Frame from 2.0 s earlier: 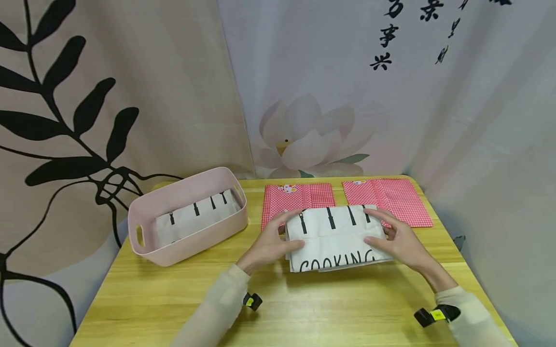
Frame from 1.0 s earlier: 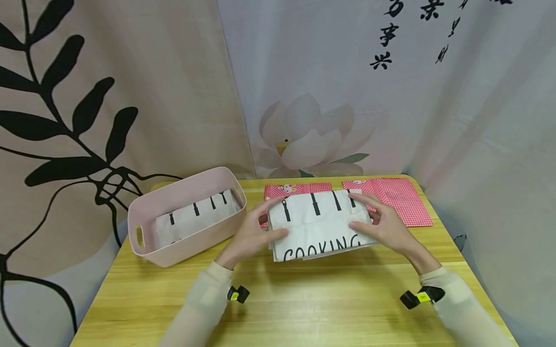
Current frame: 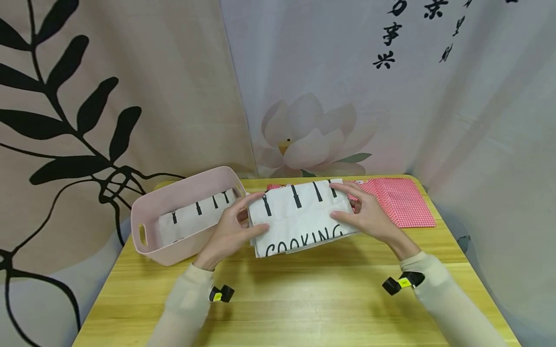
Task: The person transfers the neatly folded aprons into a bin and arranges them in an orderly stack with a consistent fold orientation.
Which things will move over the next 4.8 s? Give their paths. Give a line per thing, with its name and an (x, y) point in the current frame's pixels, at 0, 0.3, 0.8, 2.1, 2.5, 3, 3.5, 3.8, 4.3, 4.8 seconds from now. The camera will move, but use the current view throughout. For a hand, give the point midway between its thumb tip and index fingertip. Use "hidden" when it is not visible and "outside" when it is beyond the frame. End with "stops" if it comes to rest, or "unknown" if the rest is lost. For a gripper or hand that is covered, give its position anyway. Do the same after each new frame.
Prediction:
folded white apron with black COOKING print: (301, 217) (295, 216) (282, 214) (248, 211) (236, 212) (220, 213) (206, 211) (201, 208) (194, 204) (189, 204)
left hand: (262, 210) (255, 209) (243, 209) (207, 209) (193, 209) (179, 211) (164, 211) (158, 208) (154, 206) (149, 202)
right hand: (325, 199) (318, 197) (306, 194) (272, 188) (259, 187) (244, 188) (231, 186) (226, 184) (219, 181) (211, 179)

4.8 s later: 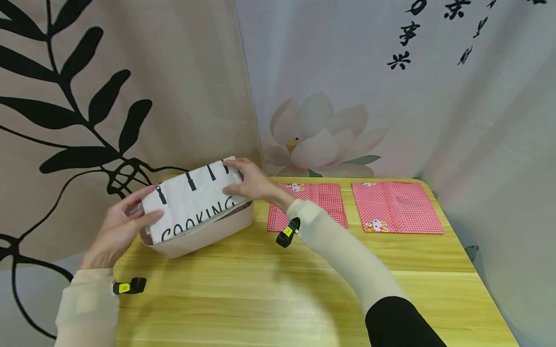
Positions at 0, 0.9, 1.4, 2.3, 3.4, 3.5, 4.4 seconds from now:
folded white apron with black COOKING print: (195, 200) (188, 197) (191, 201) (195, 206) (199, 210) stops
left hand: (156, 196) (150, 194) (152, 198) (161, 199) (174, 197) (174, 196) (181, 199)
right hand: (218, 176) (212, 175) (212, 179) (215, 181) (212, 181) (212, 181) (226, 184)

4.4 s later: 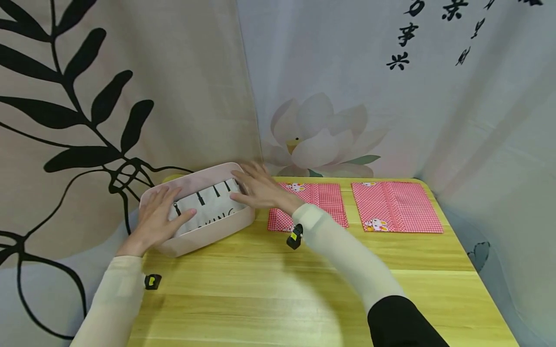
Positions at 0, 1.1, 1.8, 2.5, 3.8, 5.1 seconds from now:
left hand: (183, 198) (213, 197) (233, 200) (258, 201) (291, 206) (288, 203)
right hand: (227, 184) (258, 192) (279, 196) (298, 196) (321, 201) (321, 202)

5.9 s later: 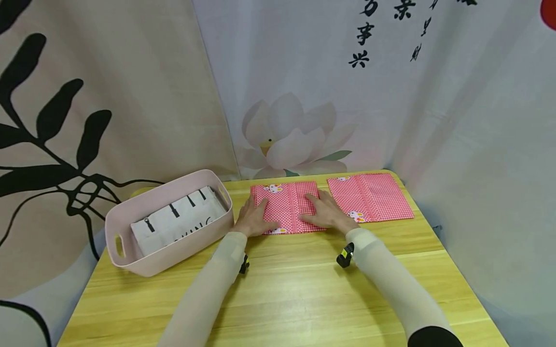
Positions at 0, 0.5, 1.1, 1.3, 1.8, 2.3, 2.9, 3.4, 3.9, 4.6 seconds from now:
folded pink gingham apron with bunny print: (287, 207) (285, 206) (288, 207) (289, 208) (290, 208) (290, 208) (291, 212) (294, 213) (300, 213) (304, 212)
right hand: (297, 204) (294, 205) (296, 202) (298, 200) (301, 199) (298, 200) (297, 204) (301, 204) (309, 203) (317, 202)

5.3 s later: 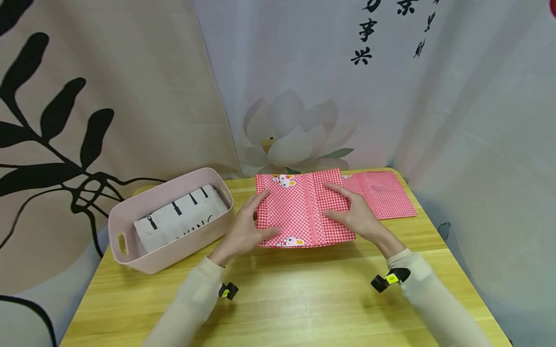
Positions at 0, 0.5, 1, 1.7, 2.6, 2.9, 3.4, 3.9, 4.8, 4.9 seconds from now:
folded pink gingham apron with bunny print: (302, 209) (292, 207) (280, 205) (265, 203) (242, 205) (235, 204) (224, 205) (210, 205) (190, 202) (188, 201)
left hand: (271, 208) (260, 209) (247, 208) (230, 208) (206, 212) (199, 213) (188, 214) (175, 213) (155, 211) (152, 210)
right hand: (319, 197) (309, 194) (297, 191) (284, 189) (260, 189) (252, 188) (242, 188) (229, 186) (212, 182) (209, 182)

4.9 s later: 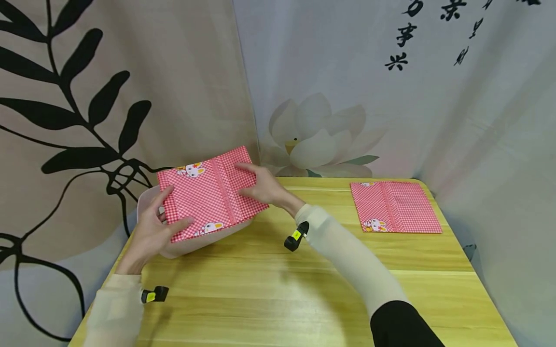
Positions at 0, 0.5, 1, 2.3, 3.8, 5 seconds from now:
folded pink gingham apron with bunny print: (211, 195) (199, 193) (191, 191) (193, 201) (196, 206) (206, 203)
left hand: (178, 200) (168, 198) (160, 196) (160, 206) (174, 208) (189, 205)
right hand: (232, 177) (222, 175) (213, 173) (212, 184) (207, 188) (221, 194)

